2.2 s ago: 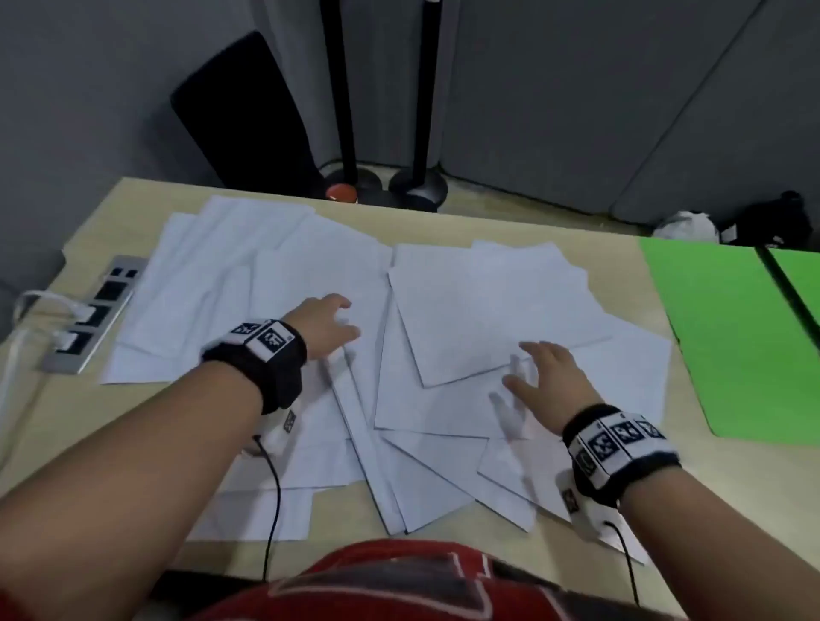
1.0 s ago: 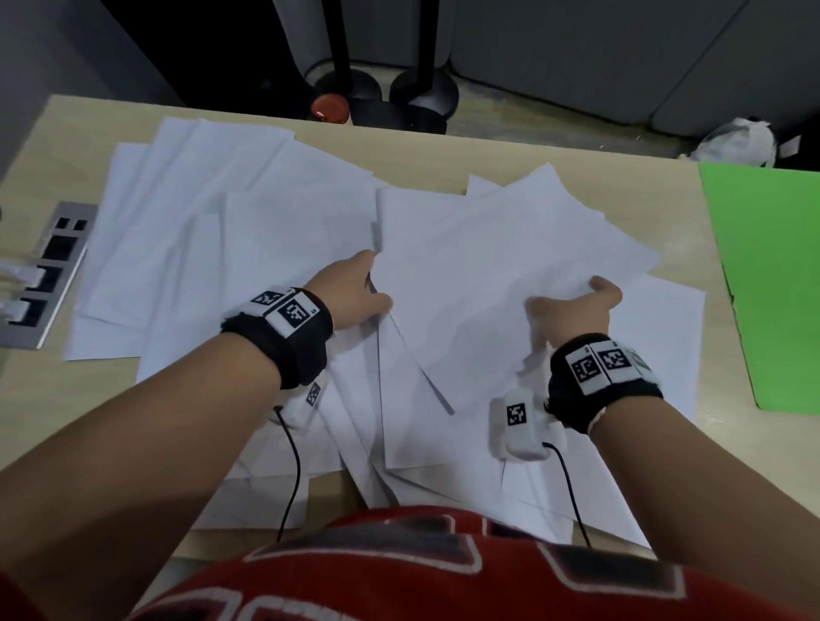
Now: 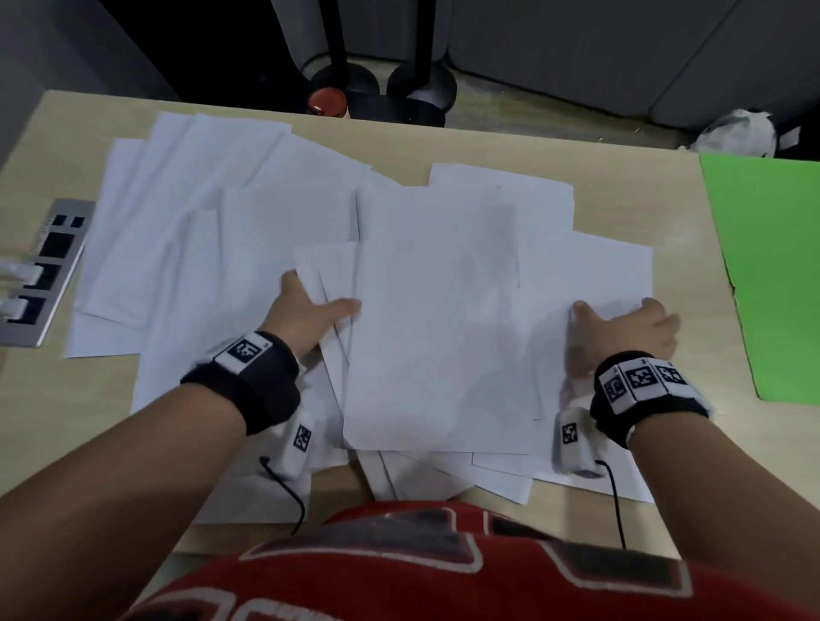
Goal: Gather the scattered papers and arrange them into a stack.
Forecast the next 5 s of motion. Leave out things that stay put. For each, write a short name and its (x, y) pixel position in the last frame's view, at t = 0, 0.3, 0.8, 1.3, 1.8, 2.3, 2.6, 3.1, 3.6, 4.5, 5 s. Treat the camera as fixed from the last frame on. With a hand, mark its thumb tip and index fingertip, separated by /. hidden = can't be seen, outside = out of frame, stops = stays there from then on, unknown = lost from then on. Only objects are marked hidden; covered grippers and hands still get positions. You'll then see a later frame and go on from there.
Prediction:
stack of white papers: (416, 320) (416, 321) (409, 307) (378, 318) (375, 316) (372, 315) (388, 323) (379, 320) (377, 318) (408, 319) (419, 331)
left hand: (364, 299)/(320, 279) (417, 315)/(398, 287) (396, 304)/(384, 297) (280, 266)/(224, 263) (329, 282)/(297, 255) (320, 287)/(276, 284) (358, 340)/(349, 319) (333, 272)/(333, 263) (280, 254)/(249, 248) (326, 240)/(305, 240) (358, 359)/(354, 306)
right hand: (581, 305)/(646, 305) (519, 307)/(567, 279) (484, 302)/(551, 288) (481, 306)/(528, 286) (479, 303)/(527, 287) (464, 296)/(515, 274) (464, 311)/(484, 307) (442, 315)/(477, 301) (470, 308)/(473, 296) (470, 276)/(465, 271) (458, 289)/(489, 283)

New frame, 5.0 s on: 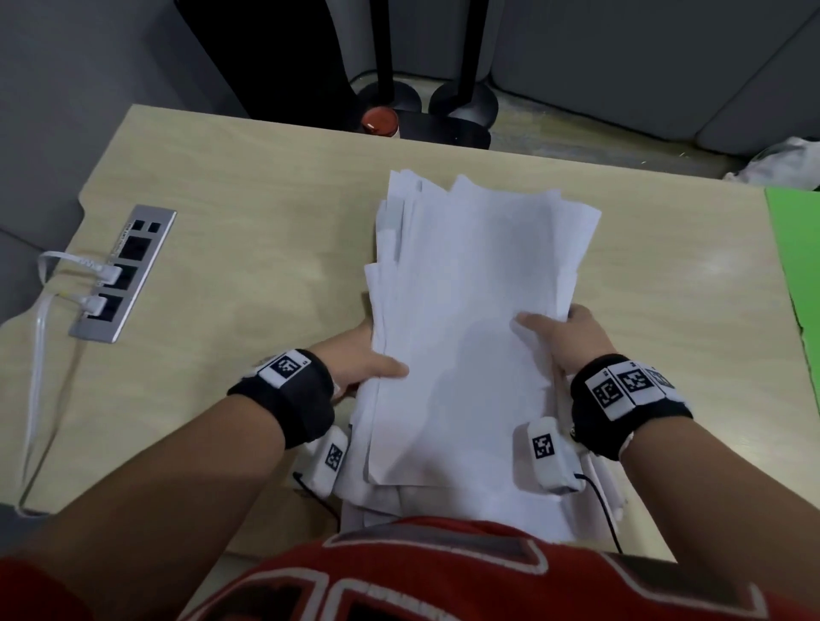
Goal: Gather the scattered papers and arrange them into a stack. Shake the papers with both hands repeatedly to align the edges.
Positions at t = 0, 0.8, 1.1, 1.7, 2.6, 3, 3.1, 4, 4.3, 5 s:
stack of white papers: (471, 352) (567, 75) (555, 106) (530, 169) (504, 211) (495, 229) (510, 206) (494, 255) (515, 236) (488, 266)
left hand: (413, 376)/(407, 323) (425, 183)/(421, 155) (435, 221)/(411, 168) (427, 186)/(404, 138) (410, 166)/(381, 135) (414, 204)/(400, 190) (398, 167)/(366, 124) (287, 81)/(334, 32) (456, 229)/(316, 8) (408, 144)/(375, 0)
right hand: (514, 313)/(542, 308) (644, 172)/(638, 175) (618, 202)/(667, 156) (650, 167)/(728, 77) (639, 165)/(695, 86) (602, 201)/(621, 158) (671, 155)/(733, 86) (740, 116)/(717, 114) (733, 138)/outside (645, 130)/(662, 59)

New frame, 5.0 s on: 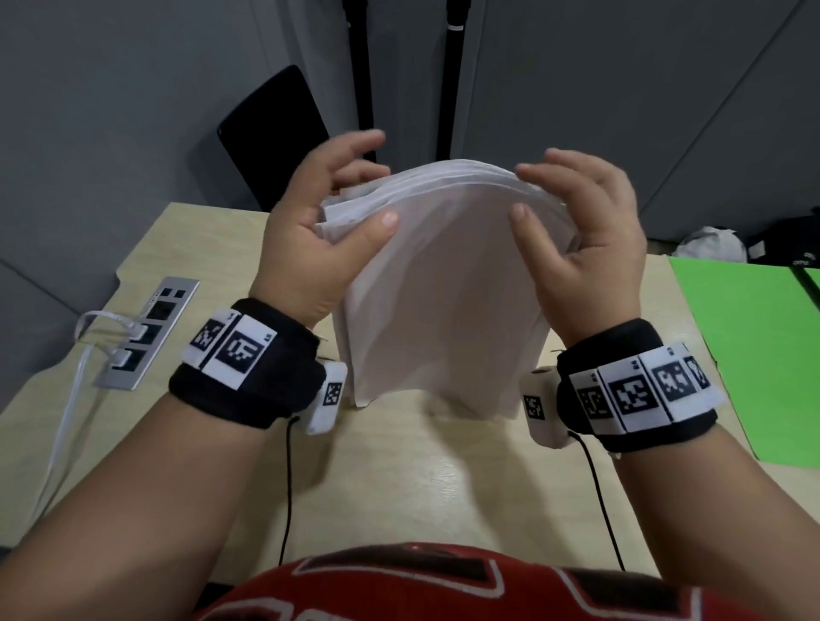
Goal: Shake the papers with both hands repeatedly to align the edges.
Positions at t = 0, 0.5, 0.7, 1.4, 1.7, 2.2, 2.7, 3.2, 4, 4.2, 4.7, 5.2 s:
stack of white papers: (446, 284) (457, 284) (452, 284) (425, 276) (433, 275) (449, 281) (414, 318) (432, 272) (432, 292) (444, 283) (433, 304) (422, 315)
left hand: (395, 213)/(378, 147) (386, 237)/(331, 160) (402, 289)/(394, 250) (370, 283)/(374, 249) (387, 298)/(388, 266) (382, 306)/(376, 295) (362, 269)/(393, 265) (323, 275)/(312, 243) (361, 312)/(343, 294) (348, 293)/(333, 275) (334, 292)/(322, 265) (340, 312)/(329, 290)
right hand: (523, 206)/(526, 173) (562, 215)/(606, 184) (516, 241)/(525, 227) (496, 271)/(560, 225) (483, 291)/(494, 259) (495, 280)/(501, 260) (496, 274)/(488, 269) (538, 275)/(538, 268) (506, 323)/(517, 306) (534, 302)/(539, 297) (539, 303)/(551, 286) (520, 318)/(524, 303)

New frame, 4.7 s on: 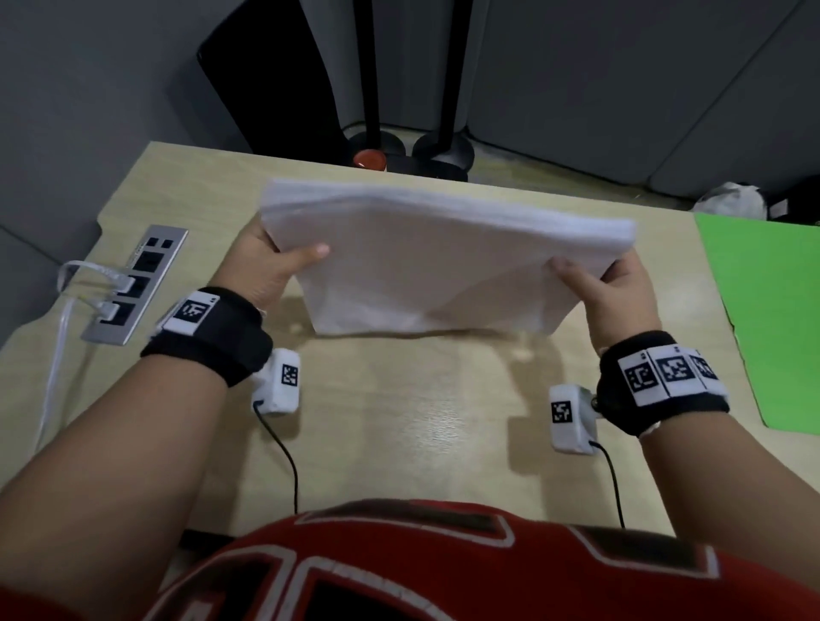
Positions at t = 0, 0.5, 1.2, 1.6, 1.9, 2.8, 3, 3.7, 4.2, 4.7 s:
stack of white papers: (442, 260) (428, 271) (451, 227) (460, 211) (454, 234) (461, 201) (426, 242) (466, 219) (452, 221) (438, 230)
left hand: (332, 245)/(319, 214) (339, 267)/(327, 242) (318, 214)/(313, 194) (313, 196)/(306, 181) (340, 254)/(331, 235) (351, 228)/(326, 193) (356, 283)/(339, 259) (371, 267)/(361, 244) (360, 250)/(335, 230) (324, 218)/(334, 205)
right hand: (558, 261)/(573, 242) (535, 277)/(540, 261) (584, 228)/(591, 212) (607, 213)/(623, 196) (574, 253)/(583, 235) (570, 240)/(595, 224) (519, 291)/(520, 275) (532, 269)/(529, 275) (540, 255)/(547, 252) (553, 243)/(634, 211)

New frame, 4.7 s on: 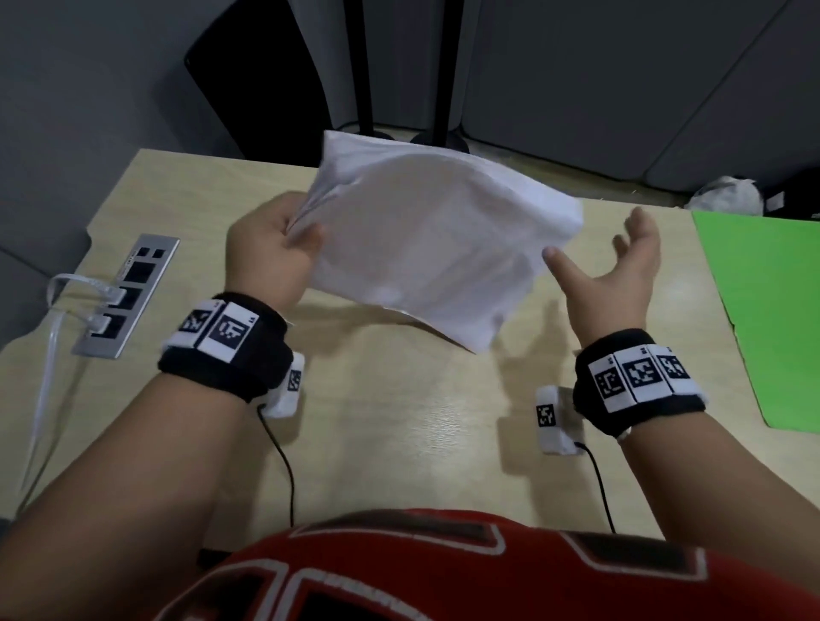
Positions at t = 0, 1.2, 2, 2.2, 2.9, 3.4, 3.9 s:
stack of white papers: (433, 237) (459, 217) (415, 276) (422, 280) (462, 210) (440, 250) (426, 272)
left hand: (316, 228)/(326, 214) (405, 260)/(406, 246) (357, 234)/(417, 201) (371, 255)/(377, 243) (345, 218)/(336, 206) (329, 263)/(316, 237) (335, 278)/(321, 253)
right hand: (551, 249)/(632, 213) (503, 252)/(494, 243) (494, 233)/(479, 179) (508, 217)/(509, 242) (570, 230)/(566, 230) (551, 269)/(557, 262) (523, 289)/(535, 268)

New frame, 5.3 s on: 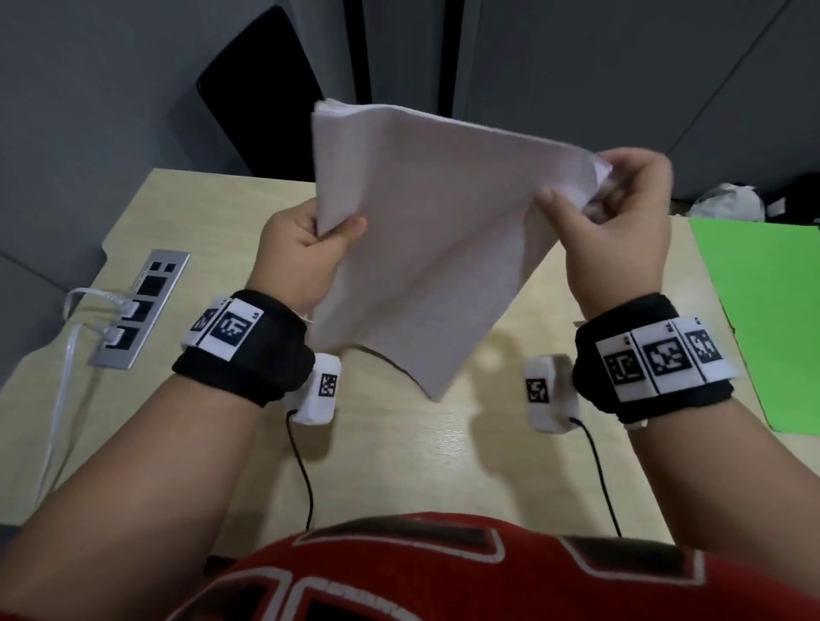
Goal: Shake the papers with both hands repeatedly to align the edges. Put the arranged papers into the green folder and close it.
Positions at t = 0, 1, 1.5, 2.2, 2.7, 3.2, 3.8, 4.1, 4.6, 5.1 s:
stack of white papers: (433, 230) (436, 227) (462, 256) (445, 297) (495, 307) (568, 310) (510, 296) (467, 292) (389, 298) (494, 313)
green folder: (773, 320) (773, 320) (773, 320) (773, 320) (773, 320) outside (794, 334) (686, 328) (502, 356) (502, 356)
left hand: (362, 218)/(366, 221) (386, 298)/(379, 299) (377, 313)/(376, 321) (391, 345)/(391, 334) (439, 354)/(447, 342) (515, 345)/(516, 341) (469, 337)/(458, 339) (430, 338)/(419, 340) (348, 350)/(350, 344) (456, 360)/(446, 336)
right hand: (549, 191)/(595, 167) (478, 313)/(480, 322) (579, 164)/(585, 125) (591, 187)/(591, 167) (622, 316)/(617, 322) (701, 368)/(754, 361) (650, 372)/(694, 346) (563, 398)/(581, 354) (491, 339)/(480, 352) (571, 349)/(561, 347)

